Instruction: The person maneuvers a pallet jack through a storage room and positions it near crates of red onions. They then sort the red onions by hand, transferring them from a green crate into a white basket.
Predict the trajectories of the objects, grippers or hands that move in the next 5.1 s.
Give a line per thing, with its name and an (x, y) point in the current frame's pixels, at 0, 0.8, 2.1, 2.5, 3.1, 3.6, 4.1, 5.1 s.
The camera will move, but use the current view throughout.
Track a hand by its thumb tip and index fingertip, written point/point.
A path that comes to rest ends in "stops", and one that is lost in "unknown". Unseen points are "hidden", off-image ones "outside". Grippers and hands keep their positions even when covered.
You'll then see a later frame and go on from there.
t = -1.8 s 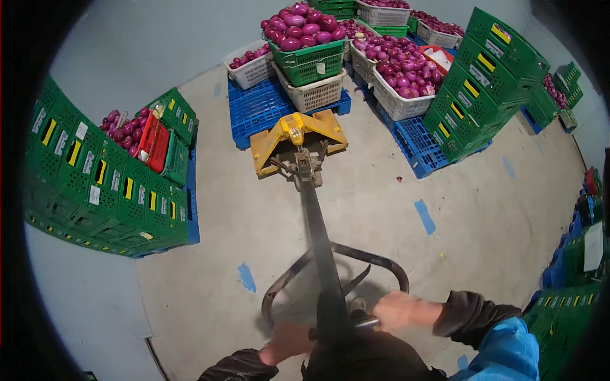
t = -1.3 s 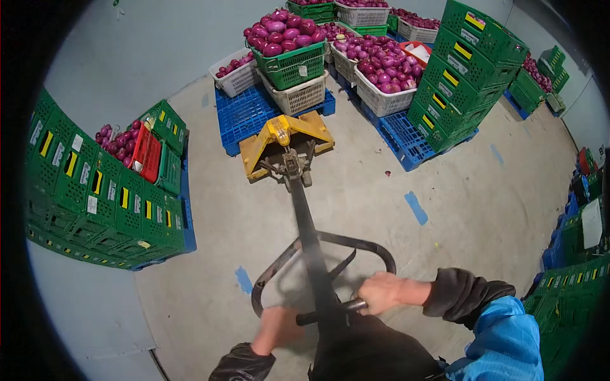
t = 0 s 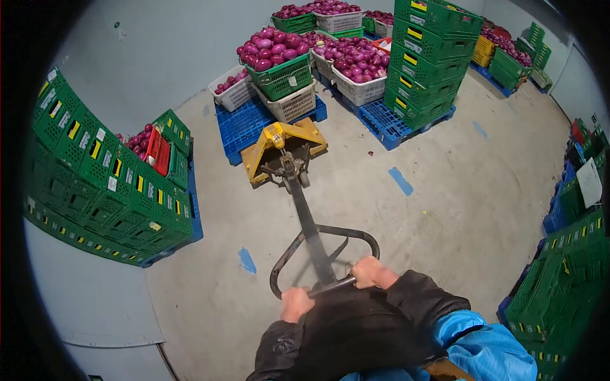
yellow pallet jack: (287, 164) (311, 218) (349, 306) (391, 346) (353, 329) (318, 282) (312, 242) (368, 335)
blue pallet loaded with onion crates: (264, 112) (288, 166) (326, 269) (281, 152) stops
left hand: (312, 300)/(308, 294) (347, 351)/(342, 347) outside outside (267, 332)/(261, 334) (240, 288)/(233, 285) (247, 252)/(236, 249) (316, 374)/(310, 379)
right hand: (359, 283)/(359, 277) (390, 335)/(390, 329) (423, 378)/(422, 371) (426, 369)/(430, 359) (430, 271)/(423, 269) (413, 201)/(408, 210) (411, 157)/(403, 171) (444, 323)/(442, 316)

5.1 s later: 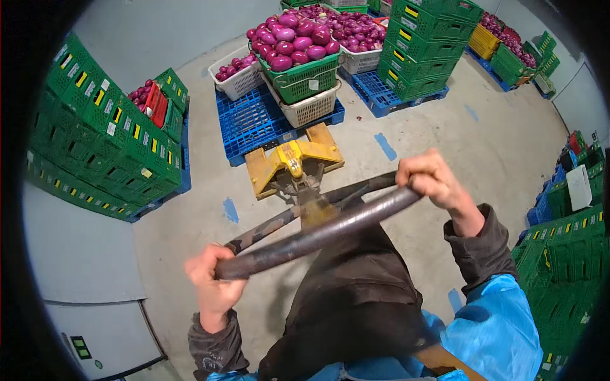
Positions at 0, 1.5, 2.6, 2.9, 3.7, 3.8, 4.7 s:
yellow pallet jack: (300, 181) outside outside outside hidden hidden outside
left hand: (239, 260)/(228, 261) outside outside outside outside outside outside
right hand: (408, 182)/(408, 188) outside unknown

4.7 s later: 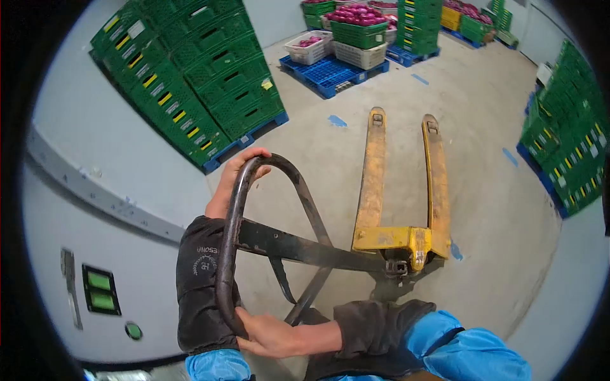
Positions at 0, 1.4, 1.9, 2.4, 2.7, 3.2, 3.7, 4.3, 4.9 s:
yellow pallet jack: (402, 255) (416, 283) (420, 263) (423, 233) (432, 187) (417, 119) (411, 112) (401, 79) (369, 42)
left hand: (270, 171)/(268, 155) (161, 199)/(167, 207) unknown
right hand: (238, 341)/(237, 315) (433, 284)/(465, 259) unknown

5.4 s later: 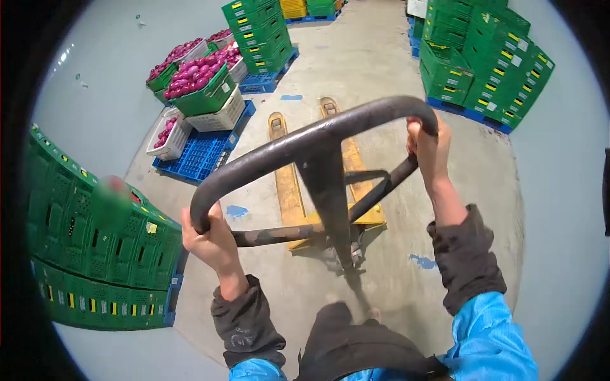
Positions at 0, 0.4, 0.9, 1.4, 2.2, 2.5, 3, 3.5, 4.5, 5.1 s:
yellow pallet jack: (338, 233) (284, 166) (253, 124) (205, 125) (183, 109) (177, 96) (151, 97) (143, 110) (181, 168) (189, 171)
left hand: (207, 200)/(207, 203) (205, 175)/(201, 184) (167, 147)/(165, 152) (147, 124)/(144, 128) (144, 100)/(143, 100) (145, 95)/(142, 96) (133, 83)/(141, 85) (130, 91)/(135, 94) (140, 254)/(140, 255) (148, 264)/(148, 264)
right hand: (412, 122)/(408, 121) (324, 70)/(322, 69) (247, 63)/(247, 62) (214, 61)/(215, 60) (200, 56)/(201, 55) (194, 59)/(194, 57) (168, 87)/(170, 84) (141, 98)/(147, 95) (162, 284)/(165, 281) (169, 288)/(171, 285)

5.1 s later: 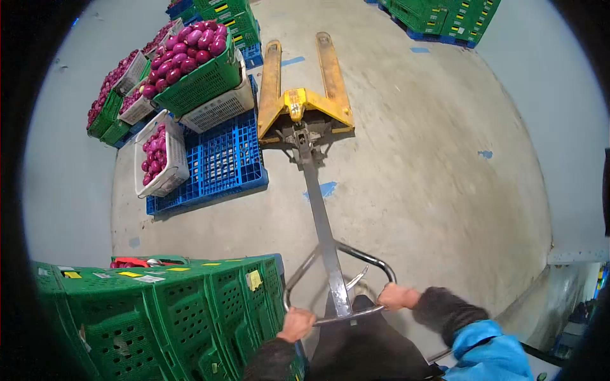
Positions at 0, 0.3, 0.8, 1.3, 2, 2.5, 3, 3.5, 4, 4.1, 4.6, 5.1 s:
yellow pallet jack: (301, 131) (301, 123) (295, 126) (293, 127) (272, 117) (279, 121) (290, 124) (299, 123) (344, 87) (340, 84) (372, 90) (382, 90)
left hand: (314, 320)/(310, 320) (277, 305)/(271, 313) (291, 314)/(287, 319) (294, 319)/(288, 324) (252, 296)/(250, 304) (271, 308)/(265, 316) (304, 321)/(300, 322) (319, 315)/(315, 322) (397, 256)/(390, 274) (408, 253)/(401, 269) (438, 242)/(436, 258) (455, 239)/(453, 251)
right hand: (386, 308)/(383, 303) (402, 296)/(397, 286) (391, 308)/(387, 299) (388, 312)/(383, 305) (390, 299)/(389, 289) (382, 309)/(380, 301) (394, 310)/(392, 305) (407, 303)/(407, 297) (484, 199)/(481, 194) (490, 195)/(488, 190) (497, 186)/(495, 183) (507, 181)/(504, 176)

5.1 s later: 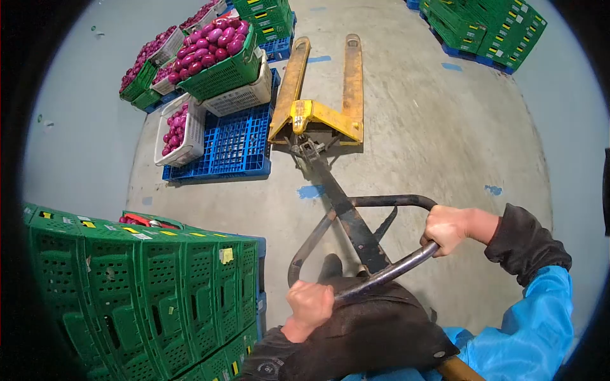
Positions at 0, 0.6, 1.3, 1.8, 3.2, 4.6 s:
yellow pallet jack: (305, 139) (293, 137) (286, 125) (287, 114) (298, 130) (298, 130)
red onion: hidden hidden hidden hidden (170, 49) (189, 32)
red onion: hidden hidden hidden hidden (179, 36) (195, 31)
left hand: (328, 288)/(326, 297) (118, 169)/(123, 161) (145, 54)/(155, 49) (188, 7)/(203, 3) (161, 103)/(163, 104) (192, 38)/(194, 32)
right hand: (436, 253)/(437, 246) (162, 212)/(189, 204) (128, 90)/(131, 87) (153, 42)/(159, 40) (188, 47)/(190, 48) (197, 34)/(195, 29)

